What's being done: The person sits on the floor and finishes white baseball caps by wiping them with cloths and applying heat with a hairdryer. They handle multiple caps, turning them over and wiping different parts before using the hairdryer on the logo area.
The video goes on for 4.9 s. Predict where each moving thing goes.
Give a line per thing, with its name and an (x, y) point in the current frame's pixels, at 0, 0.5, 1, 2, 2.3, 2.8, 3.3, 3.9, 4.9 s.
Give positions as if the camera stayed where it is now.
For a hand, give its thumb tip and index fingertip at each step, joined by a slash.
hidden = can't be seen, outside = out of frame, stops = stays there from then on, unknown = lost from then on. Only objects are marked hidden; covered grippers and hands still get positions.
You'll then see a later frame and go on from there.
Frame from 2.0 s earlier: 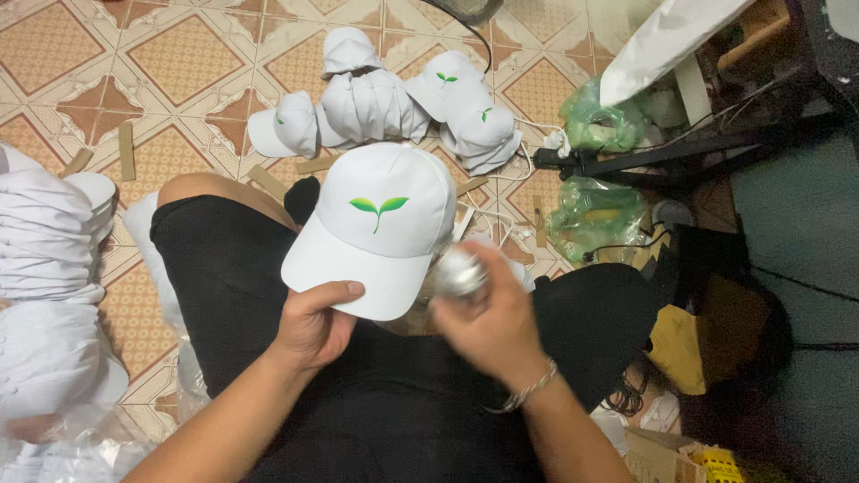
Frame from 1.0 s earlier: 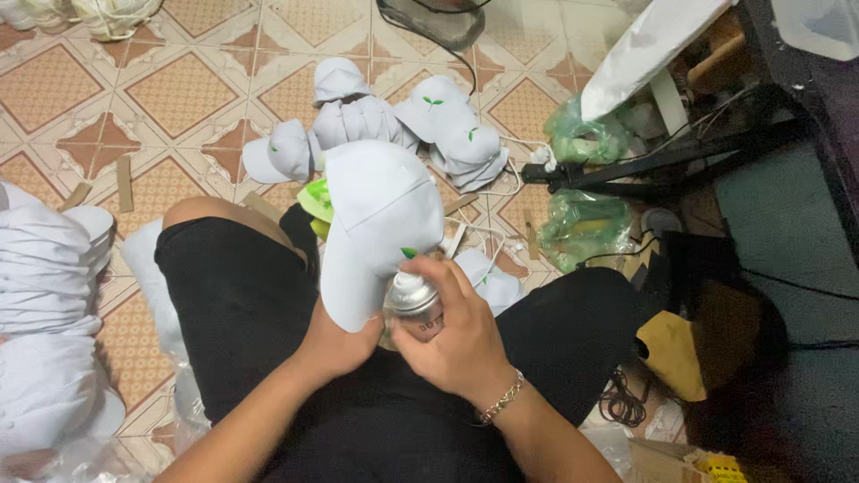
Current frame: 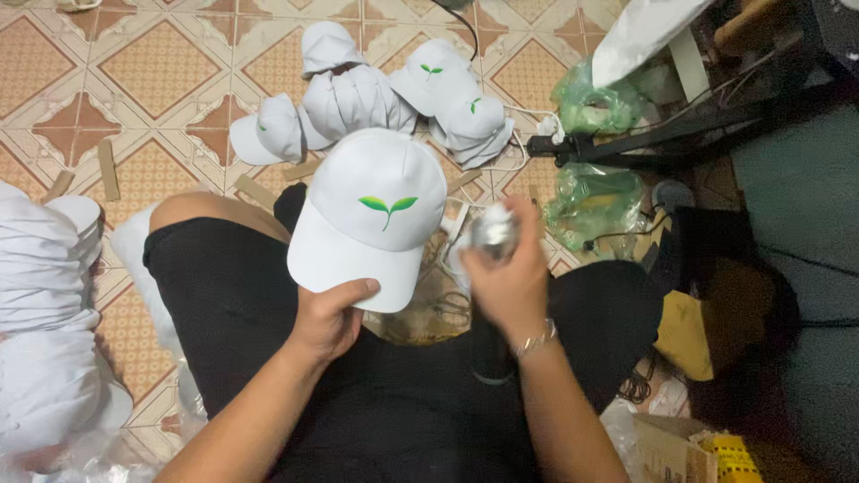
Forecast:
white cap with green sprout logo: (369, 219) (289, 117) (289, 141) (290, 139) (298, 148) (295, 149) (301, 149) stops
silver spray can: (491, 248) (509, 203) (393, 287) (417, 298) stops
white hairdryer: (456, 225) (456, 225) (456, 225) (397, 173) (396, 165) (414, 131) (404, 142) (409, 166) (399, 130)
left hand: (370, 285)/(362, 233) (290, 178)/(273, 130) (291, 158)/(282, 144) (303, 164)/(283, 151) (306, 168)/(285, 156) (307, 170)/(295, 164) (313, 171)/(294, 163) (313, 177)/(297, 169) (315, 178)/(296, 167)
right hand: (459, 247)/(497, 204) (491, 168)/(558, 134) (384, 300)/(394, 270) (423, 239)/(429, 221) (419, 233)/(427, 221) (415, 213)/(423, 206) (406, 224)/(408, 208) (402, 229)/(408, 213) (400, 210)/(384, 192)

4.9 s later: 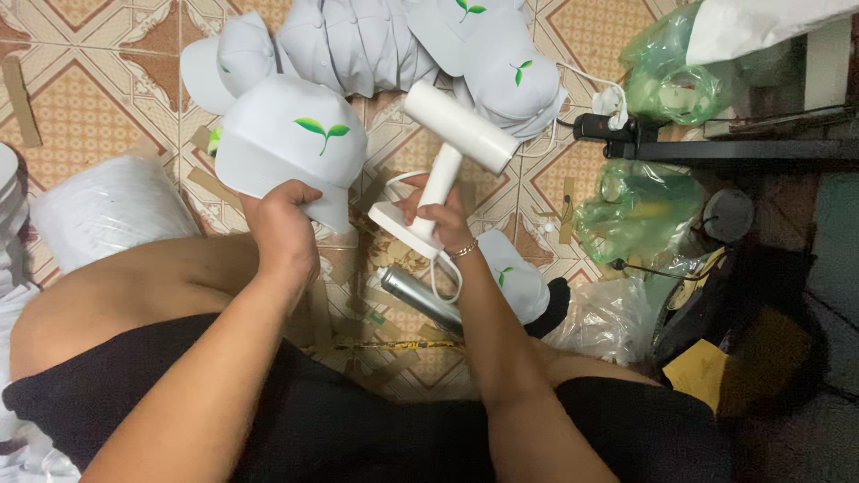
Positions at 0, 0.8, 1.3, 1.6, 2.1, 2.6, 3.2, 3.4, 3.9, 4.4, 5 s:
white cap with green sprout logo: (291, 145) (303, 153) (338, 136) (379, 168) outside (449, 454) (642, 343) (656, 297) (410, 221) (223, 86) (346, 111)
white hairdryer: (448, 152) (431, 189) (425, 183) (434, 215) stops
watermelon plush toy: hidden hidden hidden hidden hidden (405, 443) (326, 463) (362, 338) (342, 318) stops
bunch of yellow and green cloths: (215, 140) hidden hidden hidden outside outside outside (388, 332) (371, 270) stops
brown cardboard strip: (486, 158) (486, 158) (486, 158) (486, 158) (486, 158) (486, 158) (486, 158) (486, 158) (486, 158) (471, 130) (480, 127)
left hand: (309, 189)/(280, 162) (311, 197)/(298, 181) (330, 187)/(322, 163) (353, 252)/(352, 206) outside outside/(431, 460) outside/(313, 466) (432, 324)/(372, 329) (407, 283)/(407, 296) (269, 174)/(282, 159) (340, 191)/(348, 191)
right hand: (424, 213)/(405, 179) (437, 228)/(447, 212) (417, 203)/(435, 182) (506, 174)/(511, 150) outside (514, 453)/(518, 420) (738, 407)/(743, 390) (717, 386)/(739, 365) (443, 305)/(453, 258) (475, 145)/(470, 138) (479, 135)/(482, 130)

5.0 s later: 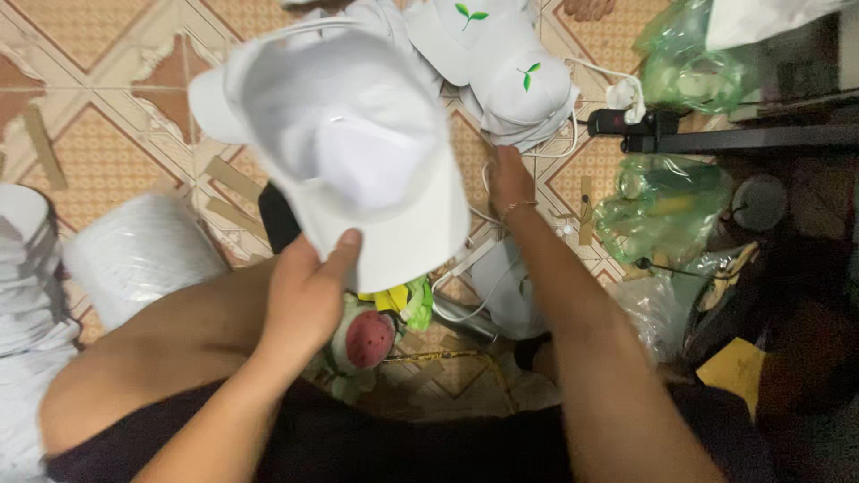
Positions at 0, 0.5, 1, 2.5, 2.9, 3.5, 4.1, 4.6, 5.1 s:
white cap with green sprout logo: (352, 154) (539, 433) (391, 467) outside (423, 469) outside outside outside outside
brown cardboard strip: (490, 150) (815, 315) outside outside outside outside outside outside outside
left hand: (350, 232)/(358, 230) outside/(448, 480) outside outside outside outside outside outside outside
right hand: (490, 158)/(493, 153) (817, 276)/(786, 270) outside (425, 473)/(415, 449) (435, 465)/(423, 444) outside outside outside outside

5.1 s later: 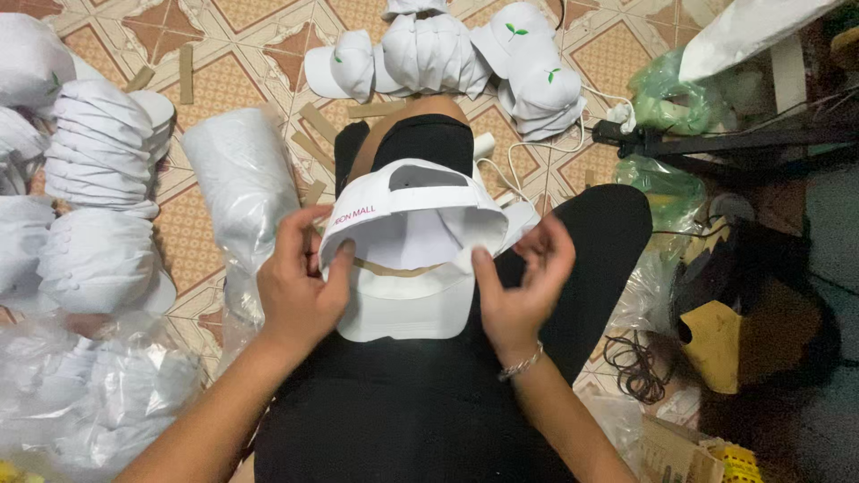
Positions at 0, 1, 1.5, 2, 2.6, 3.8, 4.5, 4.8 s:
white cap with green sprout logo: (413, 248) (403, 262) (406, 260) (372, 253) (363, 319) (392, 45) (308, 38) (308, 38)
left hand: (344, 245)/(326, 209) (356, 280)/(376, 245) (409, 261)/(405, 247) (449, 289)/(427, 227) (276, 224)/(344, 229) (502, 73)/(518, 49) outside outside
right hand: (483, 252)/(542, 218) (481, 292)/(437, 263) (434, 290)/(423, 261) (431, 332)/(455, 242) (479, 299)/(427, 253) (425, 60)/(418, 63) (422, 114)/(422, 116) (424, 203)/(427, 195)

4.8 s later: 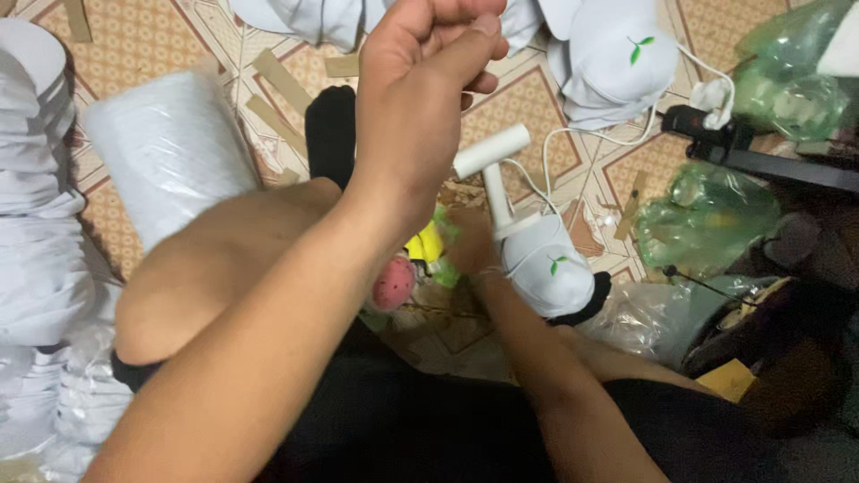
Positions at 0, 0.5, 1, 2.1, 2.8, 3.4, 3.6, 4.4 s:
watermelon plush toy: (392, 284) (392, 284) (392, 284) (392, 284) (392, 284) (392, 284) (392, 284) (530, 358)
white cap with green sprout logo: (548, 268) (548, 268) (551, 273) (664, 343) (590, 239) (582, 213) (535, 130) (769, 284)
left hand: (483, 28)/(493, 17) (538, 98)/(547, 85) (558, 96)/(563, 90) (611, 260)/(595, 244) (534, 169)/(515, 153) (527, 118)/(510, 100) (492, 38)/(483, 34) (619, 135)/(606, 112)
right hand: (445, 223)/(450, 211) (398, 295)/(399, 260) (527, 290)/(575, 264) (597, 277)/(628, 256) (628, 213)/(667, 200) (624, 172)/(613, 162) (450, 232)/(461, 204) (528, 394)/(557, 325)

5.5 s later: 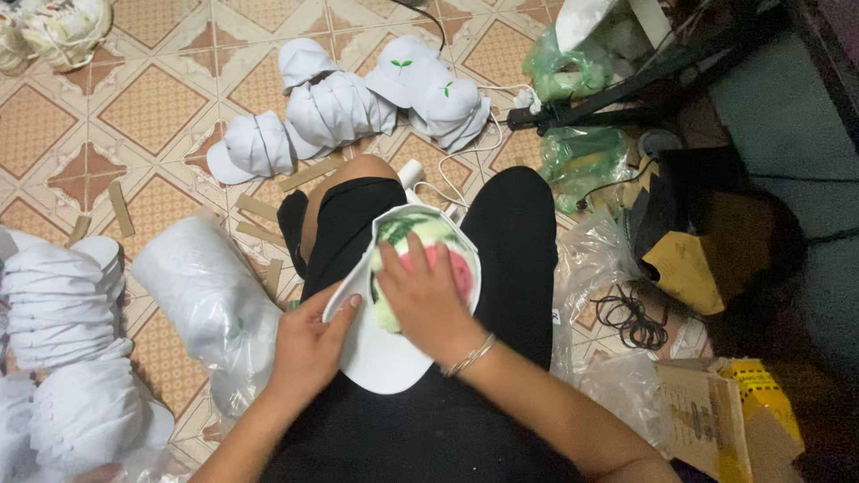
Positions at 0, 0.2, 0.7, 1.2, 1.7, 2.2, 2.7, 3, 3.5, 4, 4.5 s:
watermelon plush toy: (427, 268) (420, 266) (420, 260) (275, 106) (285, 104) (318, 93) hidden hidden hidden hidden hidden
bunch of yellow and green cloths: (357, 275) (357, 275) (357, 275) (357, 275) (348, 286) (415, 216) (421, 228) (394, 278) (401, 265) (391, 284) (403, 270)
white cap with green sprout logo: (400, 306) (395, 307) (390, 295) (249, 131) (280, 131) (310, 123) (371, 312) (364, 323) (368, 322) (374, 322) (385, 313)
left hand: (356, 304)/(357, 284) (355, 313)/(354, 290) (353, 307)/(341, 279) (225, 125)/(206, 105) (260, 140)/(252, 130) (284, 121)/(278, 103) (352, 288)/(352, 252) (347, 304)/(348, 263) (343, 323)/(343, 260) (351, 307)/(356, 267) (358, 311)/(361, 269)
right hand: (397, 295)/(388, 263) (415, 327)/(396, 294) (609, 97)/(607, 86) (406, 245)/(411, 227) (368, 287)/(380, 274) (447, 202)/(435, 206) (393, 302)/(402, 266) (384, 331)/(365, 290) (382, 315)/(376, 307) (395, 315)/(390, 286) (378, 316)/(378, 311)

